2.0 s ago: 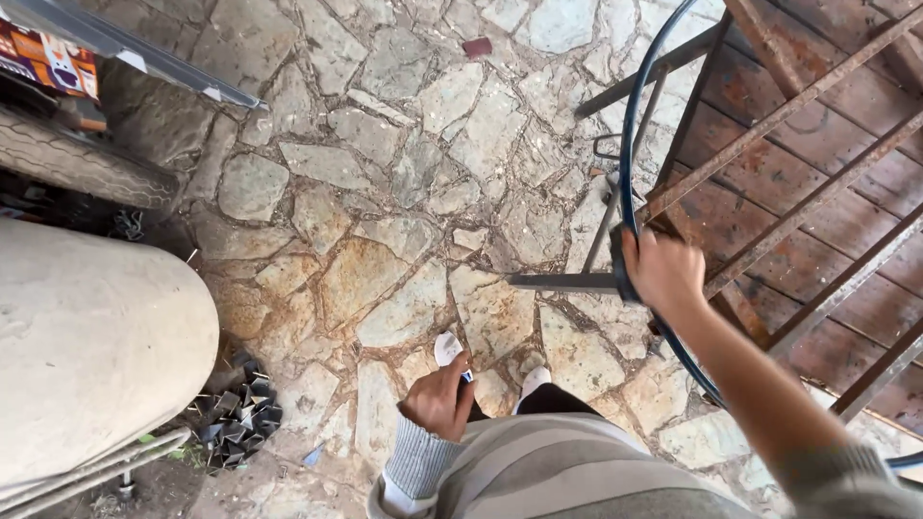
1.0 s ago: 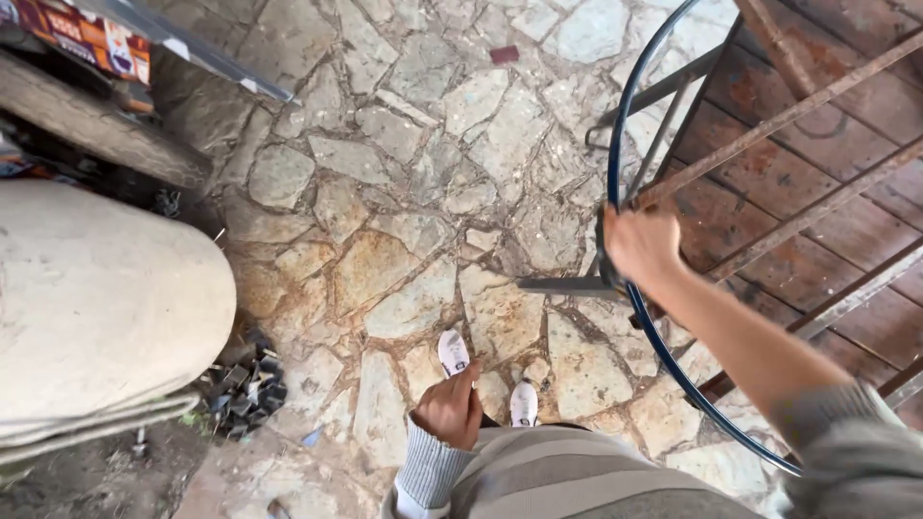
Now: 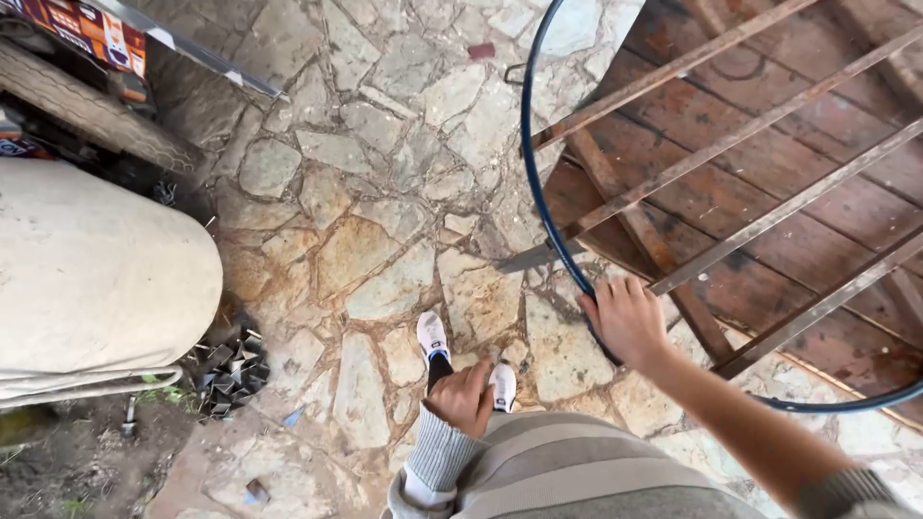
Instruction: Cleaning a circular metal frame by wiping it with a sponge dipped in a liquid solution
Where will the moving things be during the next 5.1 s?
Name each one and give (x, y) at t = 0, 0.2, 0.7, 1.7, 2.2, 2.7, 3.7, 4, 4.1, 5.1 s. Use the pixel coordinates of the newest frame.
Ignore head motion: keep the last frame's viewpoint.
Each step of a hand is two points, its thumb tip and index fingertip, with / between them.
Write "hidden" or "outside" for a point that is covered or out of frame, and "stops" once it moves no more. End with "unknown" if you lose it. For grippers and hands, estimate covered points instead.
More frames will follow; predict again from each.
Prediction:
dark scouring sponge: (600, 329) (605, 314) (600, 312) (549, 267) (524, 206) (517, 176) (520, 168) (513, 158) (516, 175) (513, 135)
left hand: (491, 379)/(489, 357) (497, 392)/(493, 368) (498, 416)/(492, 390) (500, 431)/(502, 409) (469, 407)/(463, 381) (439, 318)/(433, 298) (393, 275)/(394, 253) (389, 266)/(389, 245) (386, 269)/(383, 249) (388, 278)/(388, 254)
right hand: (577, 300)/(603, 294) (609, 334)/(618, 307) (608, 337)/(593, 301) (572, 296)/(554, 243) (541, 240)/(525, 189) (531, 216)/(519, 170) (527, 163)/(534, 169) (522, 153)/(529, 148) (518, 164)/(530, 183) (519, 120)/(526, 137)

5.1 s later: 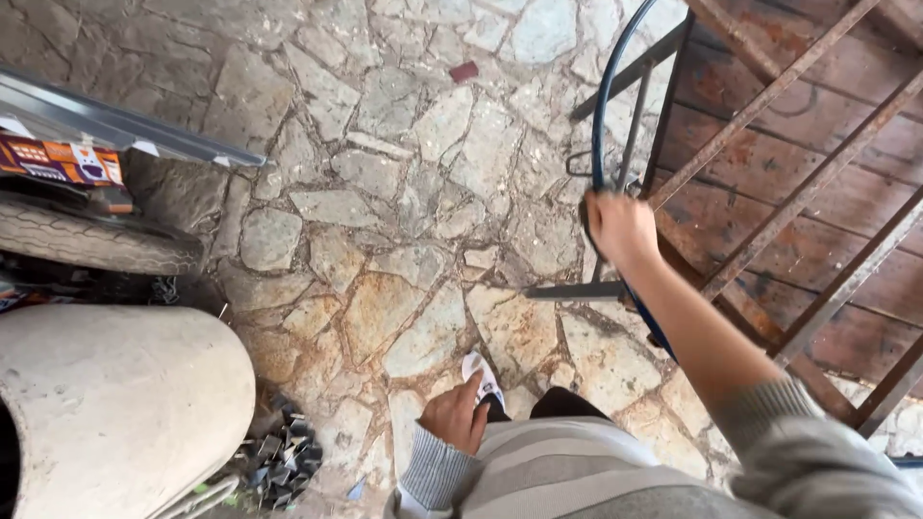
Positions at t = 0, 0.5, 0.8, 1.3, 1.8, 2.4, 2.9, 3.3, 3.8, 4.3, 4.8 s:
dark scouring sponge: (588, 221) (592, 220) (587, 221) (586, 217) (608, 279) (635, 319) (635, 326) (675, 366) (670, 370) (694, 383) (686, 387)
left hand: (488, 398)/(478, 369) (483, 395)/(472, 365) (490, 387)/(477, 358) (493, 389)/(481, 358) (500, 403)/(490, 374) (527, 419)/(518, 386) (549, 425)/(537, 395) (570, 434)/(552, 410) (607, 480)/(601, 455) outside/(631, 494) outside/(635, 516)
right hand: (594, 206)/(601, 220) (598, 212)/(599, 221) (594, 208)/(599, 220) (595, 208)/(598, 222) (614, 261)/(616, 267) (630, 304)/(640, 315) (641, 315)/(637, 320) (672, 362)/(669, 358) (675, 366)/(671, 362) (702, 391)/(684, 372) (695, 403)/(683, 382)

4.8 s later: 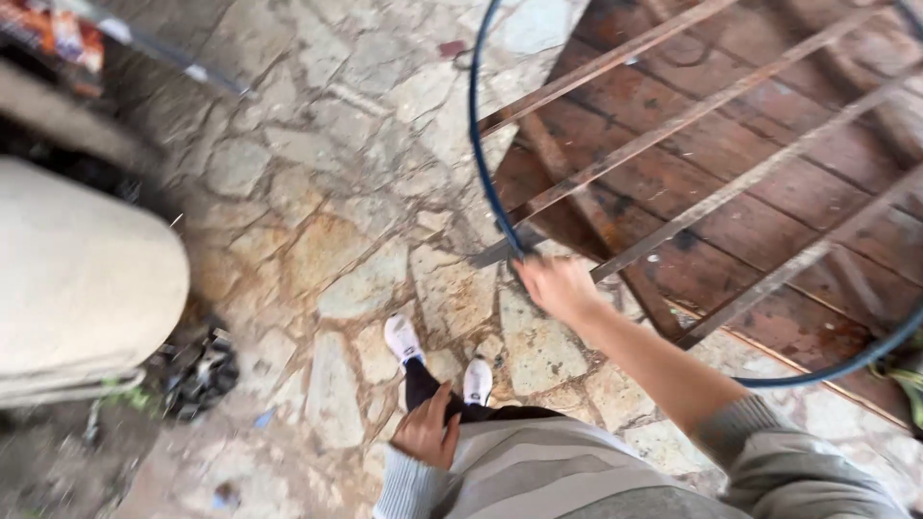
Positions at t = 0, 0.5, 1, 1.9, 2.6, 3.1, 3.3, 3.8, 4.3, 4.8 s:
dark scouring sponge: (525, 274) (530, 278) (547, 273) (589, 326) (663, 365) (696, 369) (670, 372) (718, 372) (724, 381) (684, 380)
left hand: (457, 411)/(448, 381) (452, 422)/(446, 394) (454, 449)/(447, 413) (607, 471)/(592, 436) (607, 497)/(590, 469) (617, 496)/(590, 467) (618, 500)/(590, 472) (627, 499)/(606, 471) (635, 488)/(614, 459) (628, 478)/(609, 452)
right hand: (528, 287)/(525, 272) (524, 271)/(540, 289) (557, 304)/(545, 290) (600, 334)/(593, 330) (663, 362)/(655, 357) (718, 367)/(696, 363) (689, 365)/(670, 362) (743, 375)/(727, 373) (732, 385)/(729, 378) (675, 373)/(686, 366)

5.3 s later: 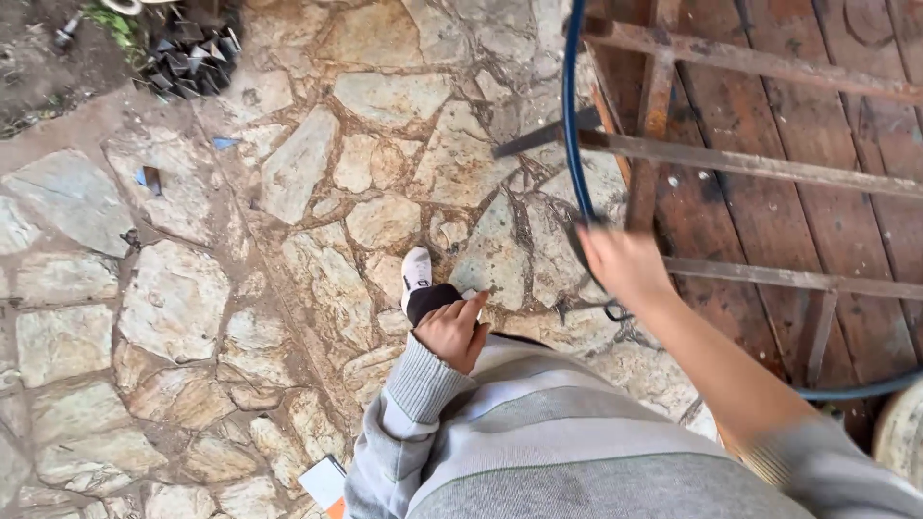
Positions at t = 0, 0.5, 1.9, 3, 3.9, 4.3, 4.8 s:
dark scouring sponge: (581, 247) (566, 205) (549, 139) (663, 339) (610, 291) (558, 187) outside
left hand: (487, 328)/(485, 293) (440, 265)/(444, 229) (424, 216)/(427, 178) (491, 333)/(498, 302) (466, 337)/(469, 309) (460, 296)/(467, 263) (391, 202)/(399, 172)
right hand: (572, 236)/(587, 245) (560, 189)/(575, 208) (541, 118)/(563, 141) (659, 341)/(665, 342) (609, 289)/(617, 293) (561, 174)/(567, 197) outside/(556, 22)

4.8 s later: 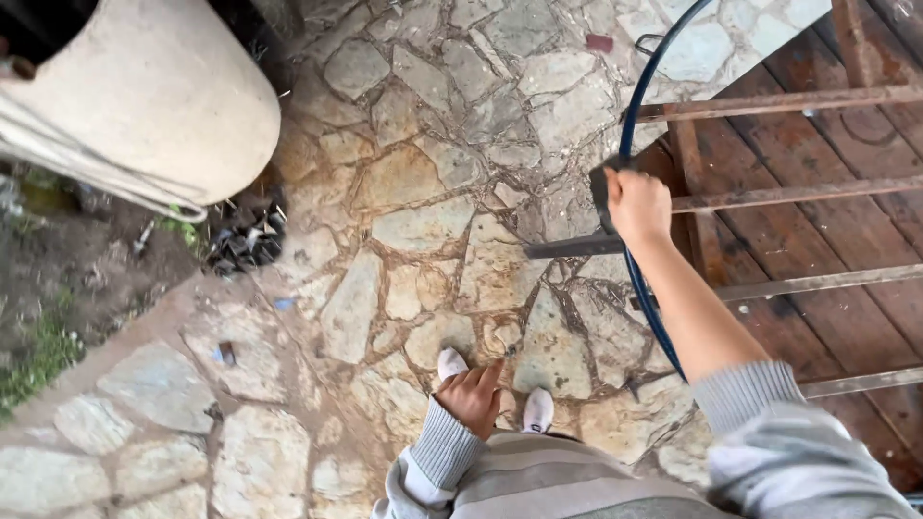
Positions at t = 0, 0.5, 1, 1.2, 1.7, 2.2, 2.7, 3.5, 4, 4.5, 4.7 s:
dark scouring sponge: (604, 190) (602, 161) (618, 127) (610, 131) (632, 72) (635, 71) (634, 74) (633, 74) (628, 84) (614, 108) (597, 161)
left hand: (498, 390)/(499, 362) (467, 326)/(470, 308) (464, 232)/(469, 214) (475, 194)/(478, 179) (466, 99)/(478, 79) (461, 100)/(477, 71) (450, 86)/(467, 62) (443, 79)/(457, 55) (444, 90)/(460, 67) (451, 126)/(467, 101) (462, 144)/(473, 121)
right hand: (608, 186)/(610, 214) (611, 140)/(612, 169) (627, 114)/(623, 123) (623, 118)/(619, 137) (644, 66)/(644, 83) (651, 55)/(641, 82) (648, 63)/(642, 84) (649, 65)/(639, 88) (639, 76)/(632, 94) (628, 100)/(619, 120) (610, 153)/(607, 168)

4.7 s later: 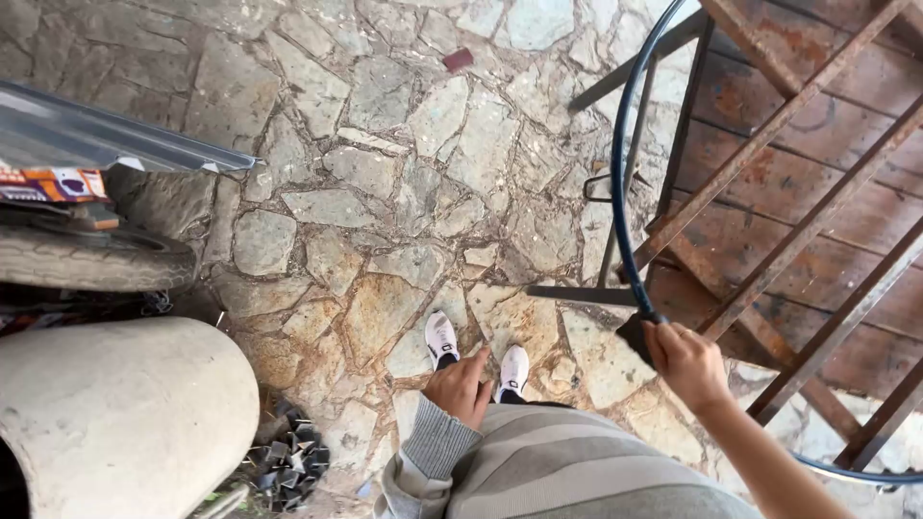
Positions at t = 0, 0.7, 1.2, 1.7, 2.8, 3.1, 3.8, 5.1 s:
dark scouring sponge: (639, 336) (627, 309) (611, 275) (601, 237) (630, 224) (603, 194) (602, 208) (605, 238)
left hand: (494, 376)/(487, 346) (544, 418)/(537, 388) (538, 425)/(537, 399) (499, 385)/(498, 365) (455, 318)/(459, 292) (455, 314)/(458, 290) (448, 307)/(454, 283) (486, 345)/(488, 316)
right hand: (648, 326)/(652, 336) (633, 298)/(636, 299) (625, 270)/(626, 264) (616, 224)/(621, 233) (632, 222)/(638, 249) (614, 189)/(623, 198) (603, 172)/(615, 191) (609, 206)/(608, 221)

